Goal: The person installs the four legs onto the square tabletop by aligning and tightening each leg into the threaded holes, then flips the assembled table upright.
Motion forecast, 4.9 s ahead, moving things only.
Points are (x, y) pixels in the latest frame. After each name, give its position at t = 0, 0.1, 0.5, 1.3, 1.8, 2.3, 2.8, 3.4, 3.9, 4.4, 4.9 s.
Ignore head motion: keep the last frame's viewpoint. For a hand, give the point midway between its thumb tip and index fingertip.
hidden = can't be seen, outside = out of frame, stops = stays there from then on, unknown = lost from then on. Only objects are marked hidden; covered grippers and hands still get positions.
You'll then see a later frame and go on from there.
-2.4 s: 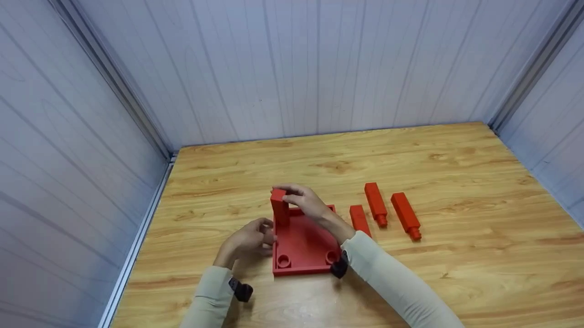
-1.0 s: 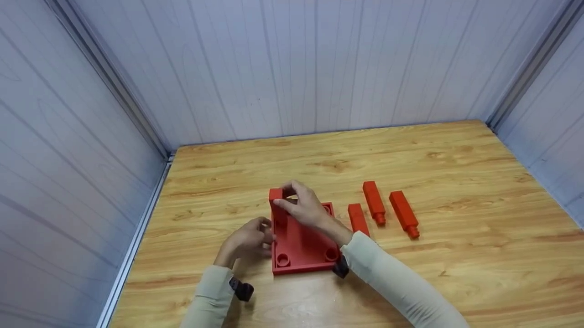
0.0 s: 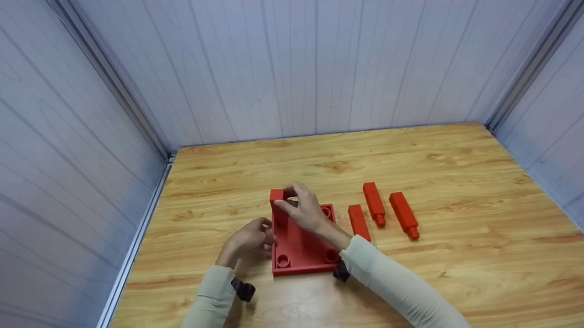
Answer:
right hand: (274, 195) (274, 195) (276, 195) (305, 188) (324, 184) (346, 183) (366, 183) (389, 182) (401, 183) (404, 187) (401, 195)

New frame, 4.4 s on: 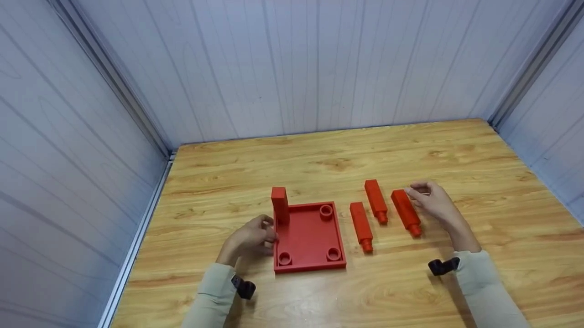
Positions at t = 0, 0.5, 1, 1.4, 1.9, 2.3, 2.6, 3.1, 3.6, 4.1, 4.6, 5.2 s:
red square table leg: (406, 211) (406, 211) (406, 211) (406, 211) (407, 211) (407, 211) (407, 210) (405, 206) (401, 200) (400, 196) (395, 193) (385, 190)
right hand: (406, 185) (403, 192) (398, 198) (398, 199) (399, 198) (402, 198) (403, 196) (405, 191) (402, 185) (401, 181) (396, 178) (388, 173)

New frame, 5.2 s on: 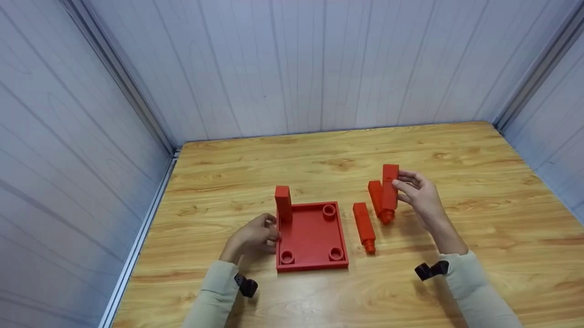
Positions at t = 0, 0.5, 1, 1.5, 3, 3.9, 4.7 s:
red square table leg: (390, 190) (381, 187) (370, 187) (361, 186) (329, 192) (331, 195) (330, 199)
right hand: (392, 174) (384, 172) (374, 173) (364, 174) (332, 183) (330, 185) (327, 189)

